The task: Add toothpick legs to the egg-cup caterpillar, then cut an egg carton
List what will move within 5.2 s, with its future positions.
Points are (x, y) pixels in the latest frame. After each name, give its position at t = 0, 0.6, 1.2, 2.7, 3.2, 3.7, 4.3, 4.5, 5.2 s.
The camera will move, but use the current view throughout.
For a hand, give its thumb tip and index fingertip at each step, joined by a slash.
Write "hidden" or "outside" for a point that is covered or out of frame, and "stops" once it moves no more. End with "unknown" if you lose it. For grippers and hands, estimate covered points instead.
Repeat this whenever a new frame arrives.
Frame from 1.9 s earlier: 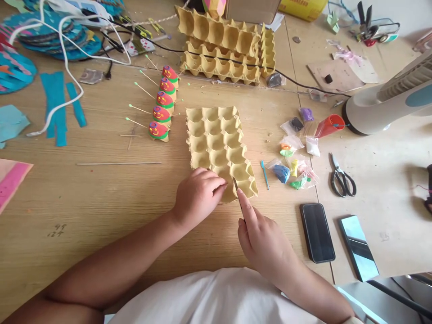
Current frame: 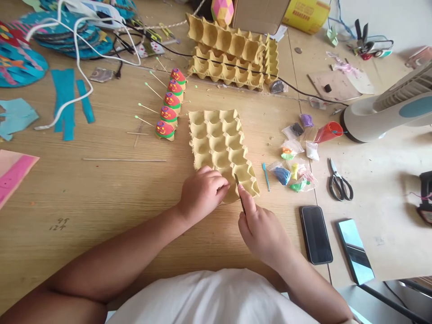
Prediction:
red and black utility knife: (242, 202) (243, 204) (244, 206) (246, 208) (244, 206) (244, 206) (244, 208) (253, 220) (245, 210)
right hand: (245, 215)/(239, 189) (243, 211)/(240, 189) (246, 213)/(241, 192) (247, 212)/(240, 191) (246, 219)/(242, 195) (247, 225)/(242, 201) (250, 229)/(244, 204) (257, 229)/(248, 204) (248, 220)/(243, 192)

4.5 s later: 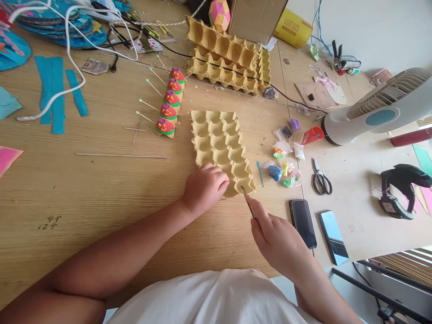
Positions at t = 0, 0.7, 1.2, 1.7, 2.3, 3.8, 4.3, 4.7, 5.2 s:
red and black utility knife: (252, 212) (244, 202) (243, 201) (242, 198) (249, 206) (243, 206) (241, 199) (241, 197) (240, 192)
right hand: (256, 219)/(247, 197) (247, 211)/(242, 187) (247, 211)/(241, 183) (245, 210)/(240, 183) (249, 217)/(246, 191) (244, 214)/(243, 185) (243, 208)/(241, 183) stops

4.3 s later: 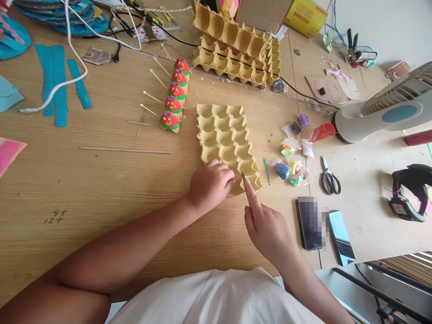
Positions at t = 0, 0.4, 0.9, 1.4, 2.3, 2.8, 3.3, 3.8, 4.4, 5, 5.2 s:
right hand: (249, 207)/(247, 181) (249, 207)/(248, 181) (250, 207)/(247, 180) (254, 206)/(248, 179) (255, 200)/(248, 178) (254, 197)/(249, 175) (252, 199)/(249, 178) (251, 203)/(248, 176) (249, 207)/(247, 179) stops

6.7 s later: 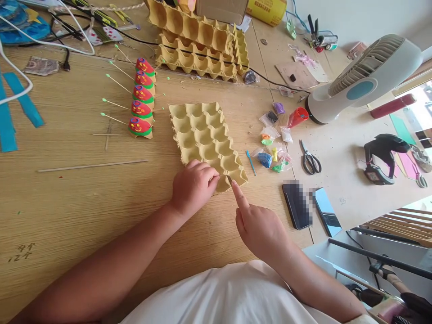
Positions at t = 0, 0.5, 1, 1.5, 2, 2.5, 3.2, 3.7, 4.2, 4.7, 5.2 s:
red and black utility knife: (236, 195) (243, 197) (235, 192) (232, 187) (234, 191) (232, 187) (233, 185) (231, 182) (235, 187) (234, 191) (231, 185)
right hand: (241, 212)/(235, 182) (247, 212)/(240, 183) (239, 204)/(233, 177) (237, 202)/(231, 174) (237, 203)/(231, 174) (237, 201)/(232, 174) (238, 199)/(233, 172) (238, 197)/(232, 171) (240, 200)/(233, 174) (237, 203)/(231, 175) (234, 198)/(230, 172)

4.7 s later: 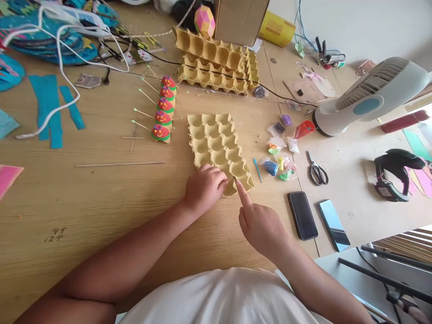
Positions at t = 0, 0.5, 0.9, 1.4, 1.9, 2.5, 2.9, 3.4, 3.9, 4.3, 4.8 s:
red and black utility knife: (240, 195) (237, 189) (241, 196) (241, 199) (245, 199) (240, 195) (238, 189) (240, 195) (236, 187) stops
right hand: (242, 207)/(238, 180) (240, 202)/(237, 177) (243, 213)/(240, 184) (245, 216)/(242, 187) (249, 209)/(244, 183) (243, 208)/(239, 181) (242, 205)/(238, 179) stops

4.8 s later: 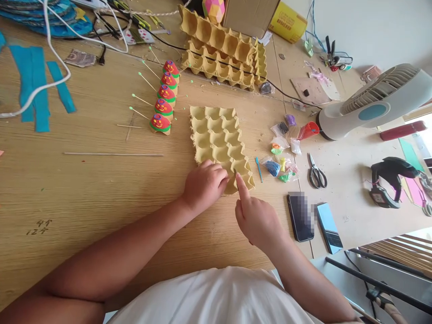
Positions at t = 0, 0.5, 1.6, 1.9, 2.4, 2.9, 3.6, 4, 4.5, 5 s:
yellow egg carton tray, three cups wide: (219, 148) (221, 152) (220, 149) (221, 150) (220, 150) (222, 151) (221, 156) (219, 161) stops
left hand: (227, 179)/(223, 183) (227, 179)/(224, 183) (227, 179)/(223, 184) (227, 179)/(223, 184) (227, 178)/(223, 184) (227, 179)/(224, 184) (226, 170)/(228, 165) (224, 174)/(223, 172) (224, 176)/(220, 178) (225, 175)/(221, 179)
right hand: (241, 206)/(240, 179) (242, 208)/(240, 181) (242, 207)/(240, 180) (242, 209)/(239, 182) (241, 206)/(240, 179) (241, 210)/(239, 183) (246, 193)/(245, 169) (241, 199)/(237, 174) (239, 201)/(236, 175) (237, 203)/(235, 177)

